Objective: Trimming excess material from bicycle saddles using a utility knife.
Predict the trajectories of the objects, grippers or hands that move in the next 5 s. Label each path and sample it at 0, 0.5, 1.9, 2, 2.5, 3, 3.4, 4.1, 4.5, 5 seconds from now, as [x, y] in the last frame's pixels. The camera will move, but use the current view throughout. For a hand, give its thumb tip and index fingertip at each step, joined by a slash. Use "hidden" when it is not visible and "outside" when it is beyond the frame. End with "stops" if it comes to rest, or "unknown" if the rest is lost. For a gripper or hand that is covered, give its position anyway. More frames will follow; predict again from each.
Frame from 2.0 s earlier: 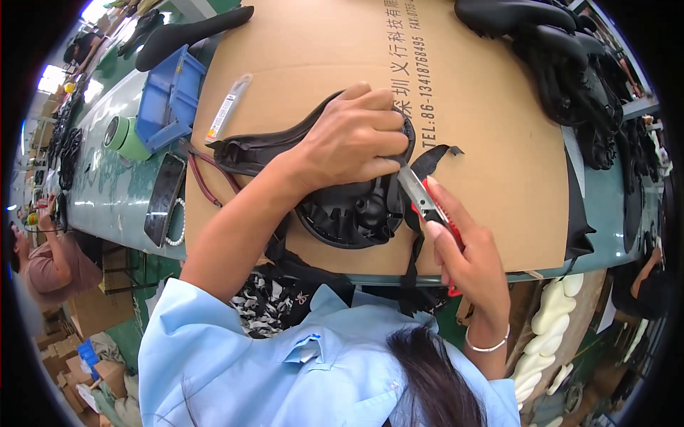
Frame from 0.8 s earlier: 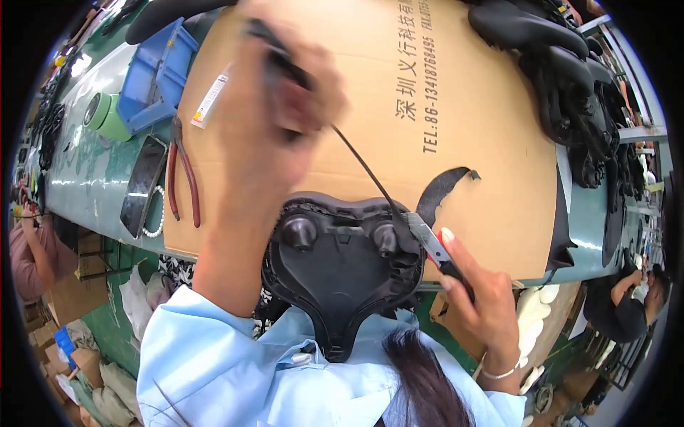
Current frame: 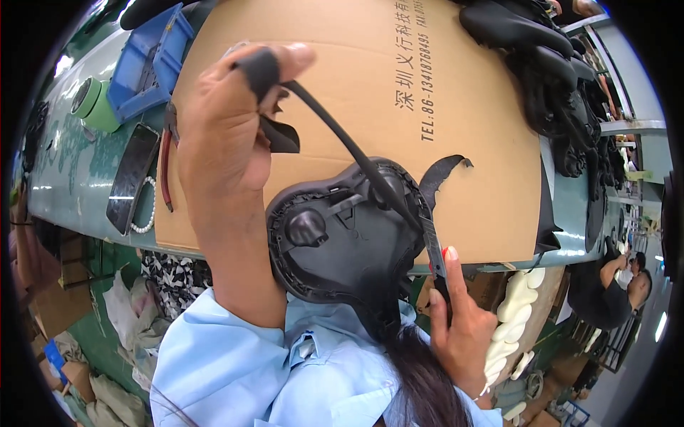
red utility knife: [438, 269] [467, 240] [494, 244] [497, 241] [453, 250] [468, 191] [444, 194] [472, 259] [452, 240] [495, 244]
black bicycle saddle: [351, 243] [361, 231] hidden hidden hidden hidden hidden hidden hidden hidden
black bicycle saddle: hidden hidden [487, 11] [449, 37] [379, 157] [368, 157] [372, 148] [379, 148] [374, 151] [354, 192]
long black offcut strip: [283, 85] [278, 109] hidden hidden hidden hidden hidden hidden hidden hidden
left hand: [274, 50]/[286, 56] [302, 122]/[278, 89] outside outside [414, 140]/[395, 129] [408, 147]/[394, 147] [412, 145]/[403, 149] [393, 202]/[395, 186] [392, 193]/[386, 188] [401, 214]/[395, 207]
right hand: [432, 296]/[448, 251] [432, 251]/[452, 229] [482, 237]/[485, 234] [486, 234]/[489, 228] [439, 262]/[449, 244] [461, 213]/[480, 172] [447, 205]/[448, 161] [466, 274]/[481, 239] [464, 257]/[437, 230] [487, 264]/[502, 220]

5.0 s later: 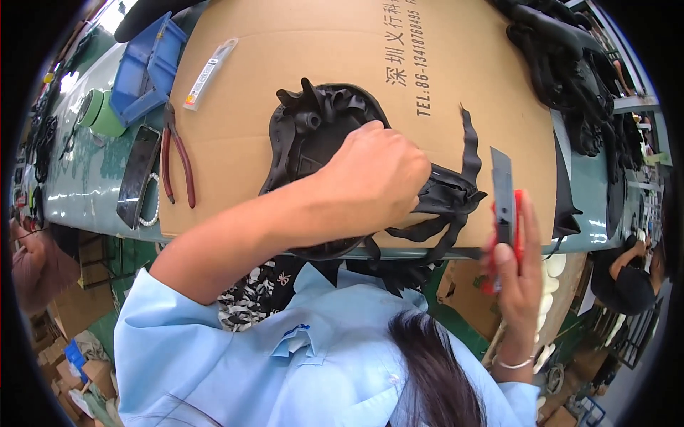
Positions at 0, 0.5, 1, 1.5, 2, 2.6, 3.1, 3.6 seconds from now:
red utility knife: [506, 222] [423, 261] [459, 245] [452, 136] [425, 206] [451, 166] [435, 155] [424, 220]
black bicycle saddle: [347, 171] [353, 166] [354, 165] [319, 173] [323, 175] [315, 156] [314, 152] [322, 145]
long black offcut strip: hidden hidden hidden hidden hidden [403, 125] [380, 106] [332, 88]
left hand: [399, 192]/[392, 185] [417, 177]/[406, 169] [353, 42]/[349, 40] [395, 185]/[367, 192] [386, 191]/[379, 198] [411, 119]/[399, 116] [391, 83]/[362, 76] [349, 1]/[362, 31]
right hand: [497, 245]/[512, 196] [433, 260]/[426, 220] [425, 267]/[424, 234] [437, 157]/[440, 134] [449, 243]/[435, 191] [455, 184]/[445, 133] [438, 178]/[436, 122] [424, 240]/[428, 182]

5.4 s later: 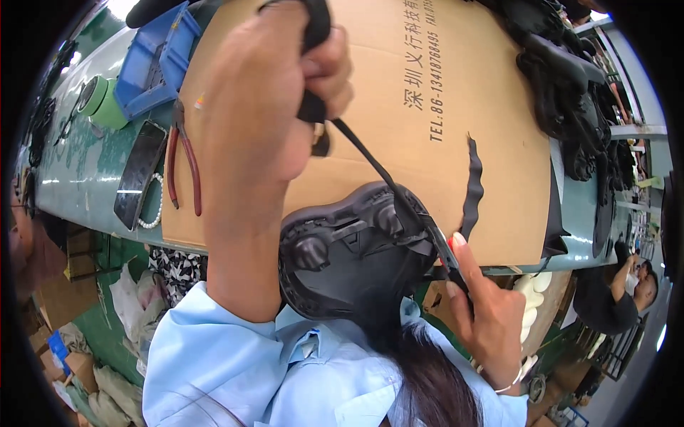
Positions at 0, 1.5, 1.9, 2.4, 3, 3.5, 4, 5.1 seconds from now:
red utility knife: [449, 262] [500, 235] [496, 226] [487, 223] [463, 213] [472, 239] [465, 286] [502, 258]
black bicycle saddle with green sticker: hidden outside outside [399, 157] [396, 159] [404, 162] [422, 172] [374, 195]
long black offcut strip: [315, 107] [277, 95] stops
left hand: outside/[301, 3] outside [464, 19]/[479, 5] [447, 203]/[431, 199] [426, 191]/[417, 189] [435, 214]/[424, 208] [444, 261]/[427, 246] [435, 211]/[425, 200]
right hand: [456, 294]/[456, 243] [485, 229]/[494, 219] [485, 228]/[491, 218] [471, 235]/[475, 224] [461, 235]/[474, 193] [474, 254]/[487, 215] [468, 311]/[483, 278] [499, 273]/[513, 233]

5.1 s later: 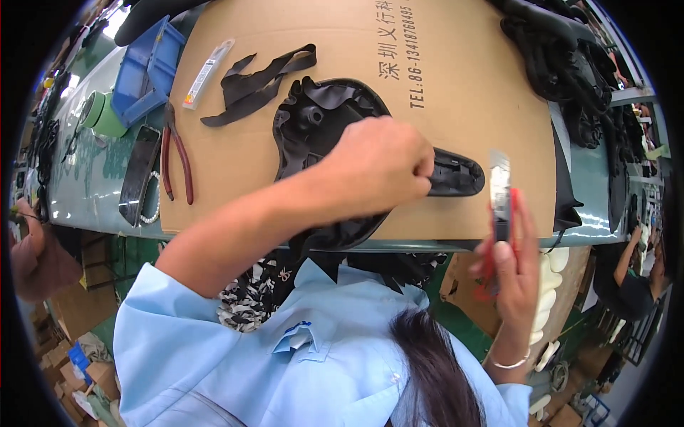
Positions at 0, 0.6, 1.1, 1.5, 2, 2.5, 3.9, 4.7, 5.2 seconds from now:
red utility knife: [501, 224] [414, 296] [444, 138] [468, 213] [433, 246] [439, 143] [429, 180] [448, 182] [451, 260]
black bicycle saddle with green sticker: [353, 165] [351, 161] [357, 162] [352, 157] [351, 155] [295, 144] [313, 137] [335, 222] [373, 194]
short pointed black offcut: hidden [407, 101] [210, 155] stops
long black offcut strip: hidden hidden hidden hidden [390, 206] [373, 87] [371, 123] [322, 108] [285, 56]
left hand: [420, 177]/[409, 167] [428, 102]/[421, 102] [314, 142]/[289, 127] [413, 194]/[390, 197] [380, 172]/[374, 185] [374, 78]/[370, 100] [372, 117]/[358, 111] [311, 77]/[349, 140] outside/[180, 3]
right hand: [499, 240]/[510, 196] [438, 291]/[428, 236] [426, 155]/[434, 138] [466, 228]/[484, 185] [434, 282]/[437, 228] [440, 165]/[420, 119] [435, 196]/[423, 155] [463, 201]/[434, 152] [446, 286]/[460, 234]

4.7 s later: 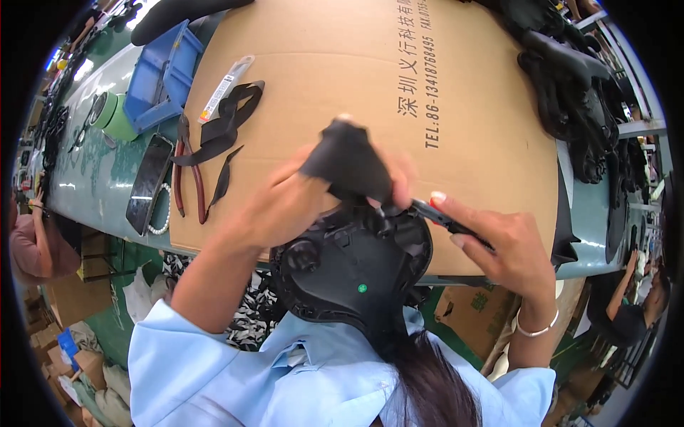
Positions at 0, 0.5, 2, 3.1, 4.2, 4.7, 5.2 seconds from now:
red utility knife: [454, 225] [449, 295] [509, 252] [488, 225] [452, 304] [450, 267] [524, 257]
black bicycle saddle with green sticker: [353, 272] [388, 254] hidden hidden hidden hidden hidden
black bicycle saddle with green sticker: hidden hidden outside [398, 163] [418, 165] [409, 164] [368, 182]
long black offcut strip: [347, 160] [318, 105] hidden [318, 106] stops
left hand: [337, 124]/[367, 186] [202, 7]/[205, 30] outside [440, 191]/[424, 190] [437, 200]/[431, 194] [416, 211]/[411, 205] [411, 216]/[400, 212]
right hand: [466, 242]/[444, 197] [442, 318]/[460, 273] [489, 248]/[501, 238] [469, 239]/[482, 224] [448, 320]/[470, 283] [453, 294]/[458, 260] [524, 281]/[510, 247]

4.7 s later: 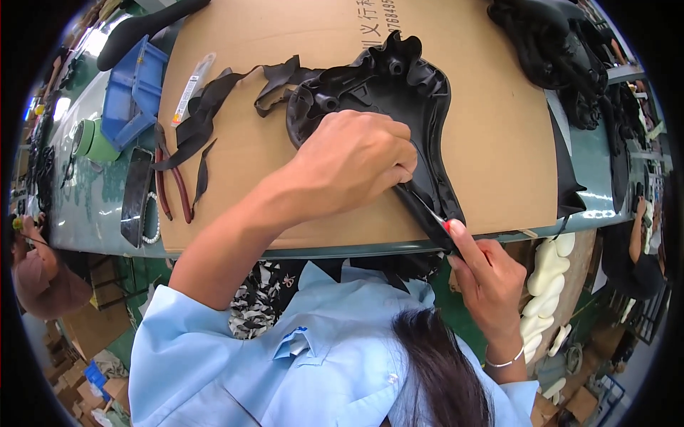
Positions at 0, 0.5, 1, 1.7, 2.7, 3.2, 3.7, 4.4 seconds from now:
red utility knife: [449, 230] [528, 210] [439, 234] [421, 178] [433, 246] [432, 147] [428, 149] [424, 152]
black bicycle saddle with green sticker: [385, 126] [345, 152] [350, 164] [349, 174] [326, 148] [303, 114] [314, 115] [304, 103]
short pointed black offcut: hidden hidden [427, 145] [313, 33] stops
long black offcut strip: hidden hidden hidden hidden [359, 199] [361, 73] [390, 58] [366, 90]
left hand: [401, 174]/[395, 168] [397, 180]/[385, 178] [422, 155]/[412, 153] [288, 106]/[289, 95] [325, 167]/[328, 164] outside/[363, 32] [402, 42]/[371, 59] [364, 83]/[346, 76]
right hand: [457, 259]/[455, 220] [533, 237]/[512, 201] [441, 243]/[436, 197] [406, 206]/[417, 173] [442, 276]/[444, 224] [440, 170]/[430, 118] [430, 168]/[431, 117] [425, 173]/[415, 128]

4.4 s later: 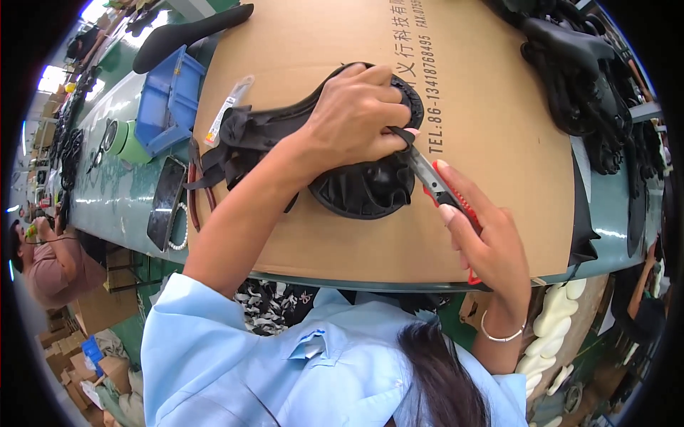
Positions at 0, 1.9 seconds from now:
red utility knife: [449, 201] [554, 189]
black bicycle saddle with green sticker: [342, 141] [413, 204]
left hand: [400, 127]/[384, 120] [399, 153]/[387, 150]
right hand: [447, 221]/[444, 176] [521, 204]/[556, 169]

